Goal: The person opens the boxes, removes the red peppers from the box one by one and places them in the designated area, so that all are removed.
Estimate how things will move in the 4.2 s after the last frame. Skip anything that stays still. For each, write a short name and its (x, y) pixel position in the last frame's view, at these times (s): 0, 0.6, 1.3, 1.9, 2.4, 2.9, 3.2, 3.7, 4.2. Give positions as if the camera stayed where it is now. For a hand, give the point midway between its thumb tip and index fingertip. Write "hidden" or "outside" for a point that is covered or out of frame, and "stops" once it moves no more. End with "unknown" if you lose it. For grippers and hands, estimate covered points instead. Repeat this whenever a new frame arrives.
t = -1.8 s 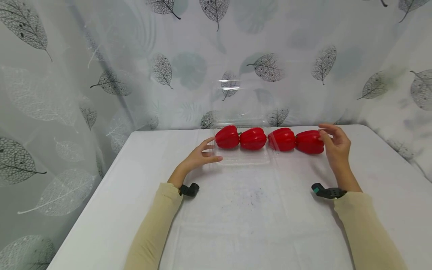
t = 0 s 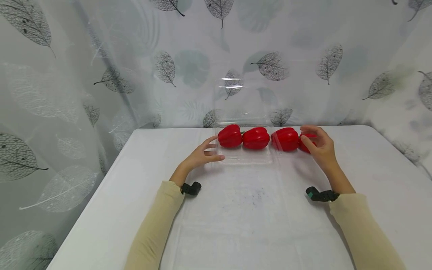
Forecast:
right hand: (303, 131) (294, 135) (283, 136) (275, 138) (268, 137) (263, 135) (261, 135) stops

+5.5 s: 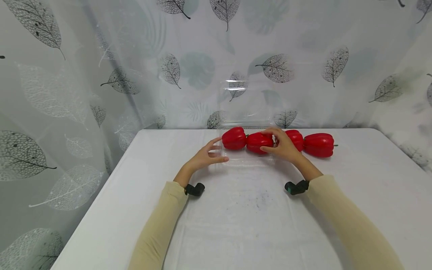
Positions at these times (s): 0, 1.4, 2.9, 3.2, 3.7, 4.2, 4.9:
red bell pepper: (260, 143) (261, 145) (263, 144) (264, 144) (265, 143) (268, 142) (273, 141)
right hand: (263, 140) (266, 141) (271, 141) (272, 140) (273, 141) (277, 139) (283, 138)

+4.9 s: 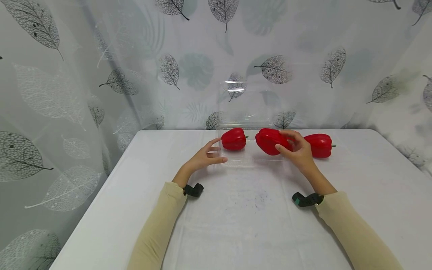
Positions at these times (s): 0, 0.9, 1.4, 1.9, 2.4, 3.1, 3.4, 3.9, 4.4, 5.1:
red bell pepper: (271, 142) (278, 140) (281, 139) (285, 139) (290, 141) (296, 142) (297, 144) (299, 145) (301, 146) (303, 151)
right hand: (282, 139) (288, 137) (292, 136) (296, 135) (301, 137) (307, 138) (307, 139) (309, 141) (312, 142) (311, 145)

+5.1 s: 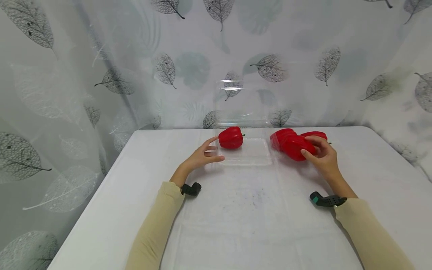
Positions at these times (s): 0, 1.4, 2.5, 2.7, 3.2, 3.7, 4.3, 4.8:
red bell pepper: (299, 149) (297, 153) (297, 154) (296, 154) (296, 155) (295, 156) stops
right hand: (307, 143) (303, 150) stops

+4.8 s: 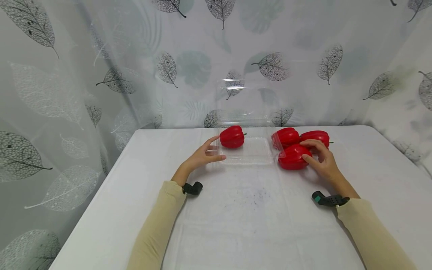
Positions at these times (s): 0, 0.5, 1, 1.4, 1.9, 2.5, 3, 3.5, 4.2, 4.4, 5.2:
right hand: (304, 150) (306, 148) (309, 145) (309, 145) (308, 145) (304, 147) (299, 150) (294, 153) (286, 156) (284, 156) (276, 152)

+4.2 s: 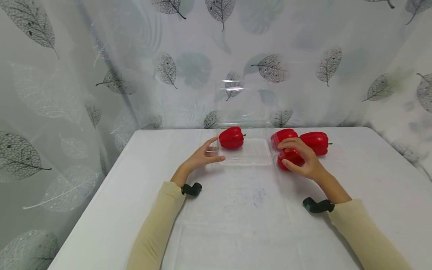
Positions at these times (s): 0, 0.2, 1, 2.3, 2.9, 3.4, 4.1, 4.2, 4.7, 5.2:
right hand: (286, 156) (284, 157) (276, 153) (257, 152) (251, 150) (247, 146) (243, 143) (242, 142) (239, 139) (240, 134)

